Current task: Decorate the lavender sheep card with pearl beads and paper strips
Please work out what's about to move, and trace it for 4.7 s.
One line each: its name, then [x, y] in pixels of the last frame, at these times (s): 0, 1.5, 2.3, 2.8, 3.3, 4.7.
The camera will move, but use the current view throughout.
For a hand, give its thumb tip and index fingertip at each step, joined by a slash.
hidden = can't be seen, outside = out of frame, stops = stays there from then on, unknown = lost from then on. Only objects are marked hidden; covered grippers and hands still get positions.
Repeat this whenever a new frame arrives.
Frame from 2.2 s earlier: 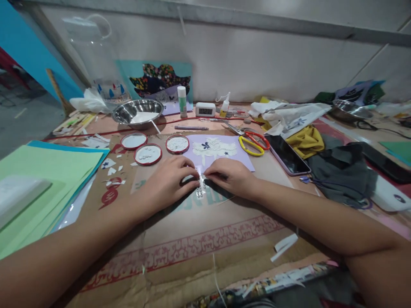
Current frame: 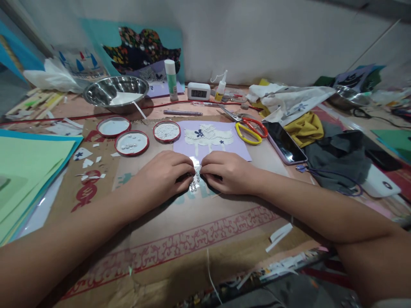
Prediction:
left hand: [194, 176]/[195, 176] [165, 126]/[169, 128] [178, 134]/[176, 137] [199, 168]/[198, 173] [193, 172]/[191, 166] [191, 172]/[193, 171]
right hand: [206, 174]/[201, 177] [204, 169]/[196, 170] [204, 165]/[197, 164] [201, 171]/[197, 171] [202, 163]/[199, 165] [197, 174]/[197, 175]

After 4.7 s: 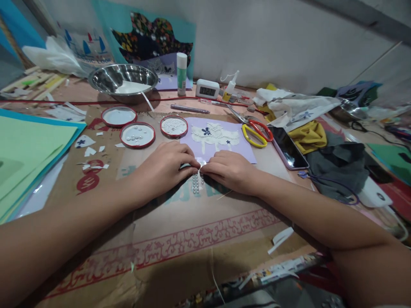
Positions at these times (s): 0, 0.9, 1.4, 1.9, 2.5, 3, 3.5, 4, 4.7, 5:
left hand: [197, 169]/[198, 168] [198, 170]/[198, 167] [198, 170]/[198, 168] [199, 170]/[202, 170] [198, 170]/[199, 168] [198, 170]/[199, 169] [195, 163]/[198, 165] [170, 122]/[173, 122] [173, 113]/[173, 116] [187, 140]/[186, 144]

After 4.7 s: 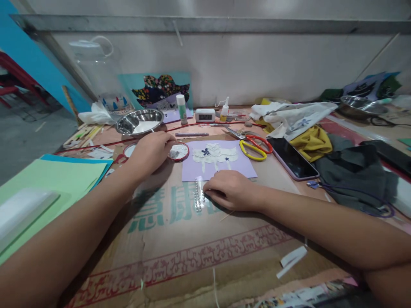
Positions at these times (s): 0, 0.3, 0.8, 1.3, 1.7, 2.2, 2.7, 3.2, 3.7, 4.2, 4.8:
left hand: [174, 142]/[176, 144] [185, 163]/[187, 167] [203, 185]/[205, 188] [203, 187]/[203, 190] [198, 187]/[200, 187] [199, 188]/[200, 189] [199, 188]/[199, 190] [199, 188]/[200, 190] [198, 189]/[199, 190] [171, 149]/[174, 150] [177, 146]/[177, 149]
right hand: [207, 192]/[205, 194] [207, 188]/[203, 188] [203, 187]/[205, 185] [205, 188]/[203, 190] [207, 183]/[205, 186] [203, 188]/[203, 189] [205, 191]/[205, 192] [208, 192]/[205, 194] [208, 189]/[205, 190] [208, 190]/[211, 192] [208, 193]/[212, 195]

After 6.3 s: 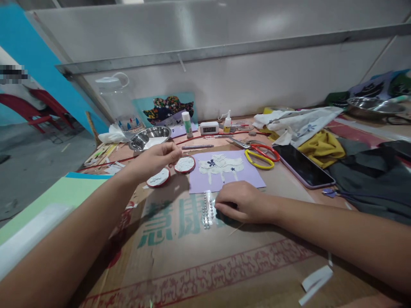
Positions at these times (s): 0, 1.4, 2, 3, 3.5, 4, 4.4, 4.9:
left hand: [187, 151]/[177, 162] [189, 155]/[188, 156] [197, 171]/[193, 174] [216, 194]/[221, 195] [215, 193]/[222, 194] [215, 192]/[218, 202] [215, 192]/[217, 200] [212, 195]/[213, 204]
right hand: [216, 206]/[219, 211] [217, 193]/[219, 200] [218, 190]/[218, 196] [218, 191]/[214, 194] [220, 192]/[214, 194] [221, 191]/[213, 192] [219, 189]/[214, 192] [217, 196]/[214, 196]

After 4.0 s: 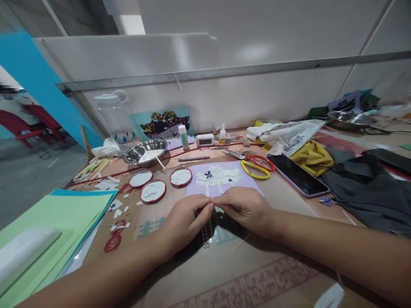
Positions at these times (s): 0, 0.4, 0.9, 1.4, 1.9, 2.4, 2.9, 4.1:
left hand: [214, 205]/[217, 216] [213, 205]/[216, 214] [210, 208]/[211, 218] [210, 206]/[210, 218] [210, 206]/[208, 219] stops

